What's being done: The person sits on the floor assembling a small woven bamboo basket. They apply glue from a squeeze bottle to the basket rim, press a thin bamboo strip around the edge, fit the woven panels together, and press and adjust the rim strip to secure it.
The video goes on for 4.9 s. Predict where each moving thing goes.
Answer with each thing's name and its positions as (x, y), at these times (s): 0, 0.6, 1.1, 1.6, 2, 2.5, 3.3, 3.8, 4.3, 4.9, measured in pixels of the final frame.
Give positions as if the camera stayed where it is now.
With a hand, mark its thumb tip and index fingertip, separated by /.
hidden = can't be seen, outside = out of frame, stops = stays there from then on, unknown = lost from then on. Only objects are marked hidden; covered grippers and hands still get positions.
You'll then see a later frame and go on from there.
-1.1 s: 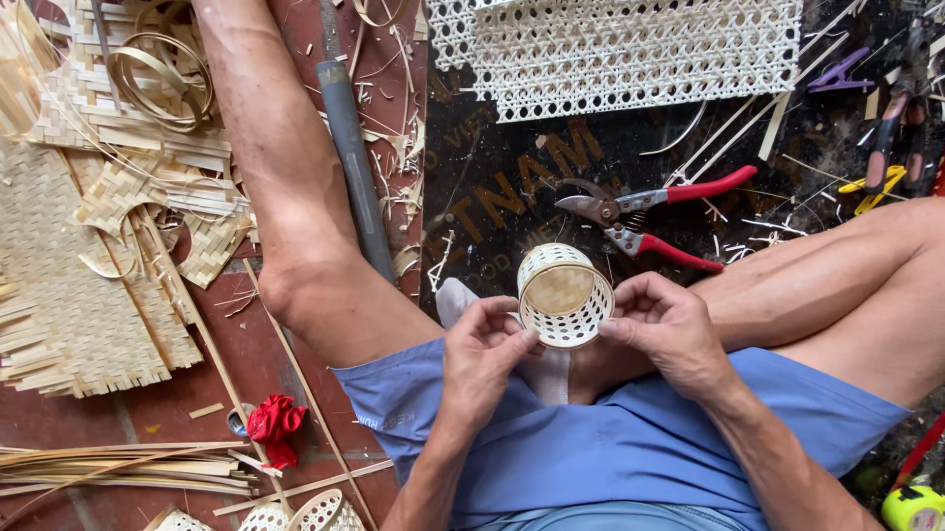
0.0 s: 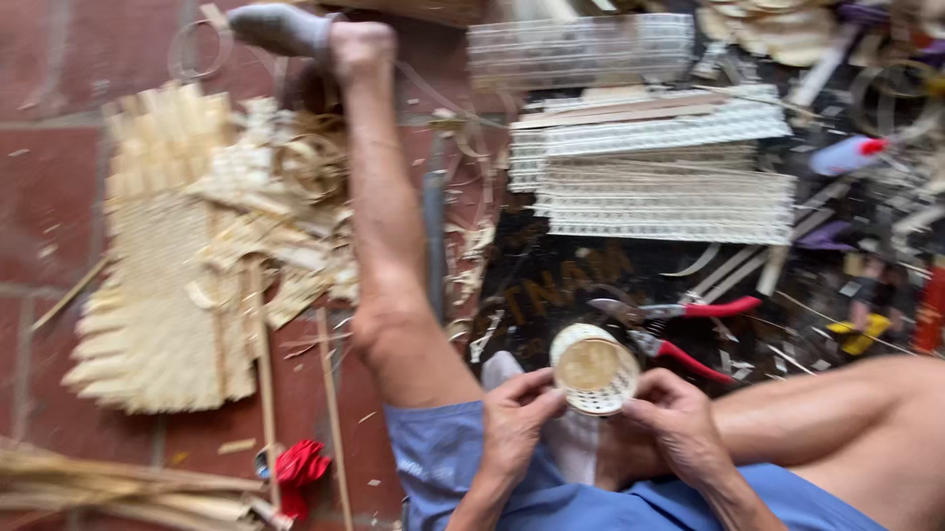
small woven bamboo basket: (594, 369) (573, 378) (591, 374) (591, 374) (591, 374) (591, 374) (615, 406) (625, 413) stops
thin bamboo strip: hidden hidden hidden (806, 511) (688, 521) (636, 425) (645, 377) (648, 384) (645, 385) (640, 388)
left hand: (560, 395)/(559, 374) (530, 402)/(529, 384) (584, 429)/(588, 413) outside/(687, 514) (657, 525)/(650, 511) (567, 431)/(549, 419) (605, 406)/(607, 374) (602, 412)/(603, 387) (599, 410)/(601, 389) (612, 394)/(606, 386)
right hand: (626, 403)/(626, 392) (832, 186)/(830, 187) unknown

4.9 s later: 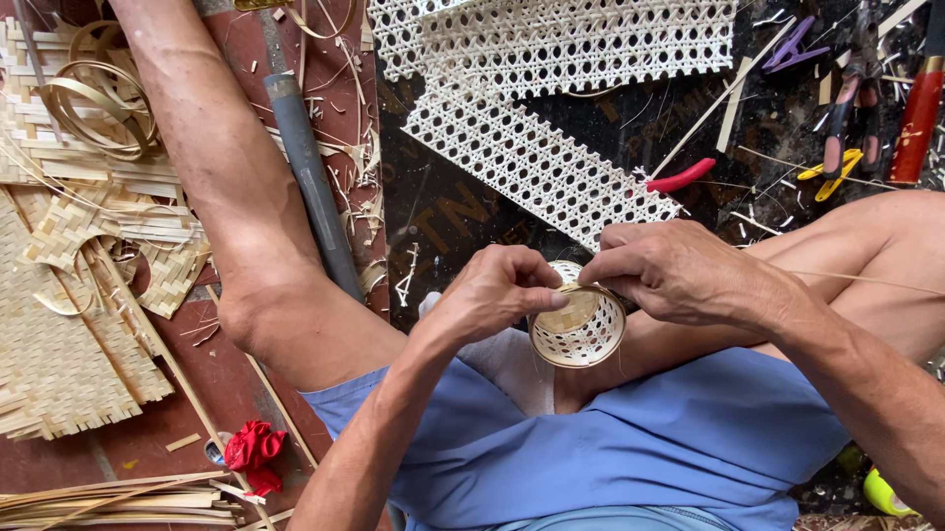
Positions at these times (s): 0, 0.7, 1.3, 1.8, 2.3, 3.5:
small woven bamboo basket: (576, 317) (548, 316) (531, 311) (523, 312) (526, 312) (552, 318)
thin bamboo strip: (591, 285) (538, 289) (521, 283) (531, 280) (506, 285) (534, 290)
left hand: (560, 299)/(554, 290) (526, 307)/(520, 296) (507, 301)/(499, 291) (503, 287)/(491, 286) (493, 298)/(489, 297) (519, 315)/(516, 312)
right hand: (610, 291)/(585, 282) (554, 286)/(549, 280) (537, 277)/(534, 276) (549, 278)/(543, 272) (516, 280)/(519, 273) (544, 285)/(558, 269)

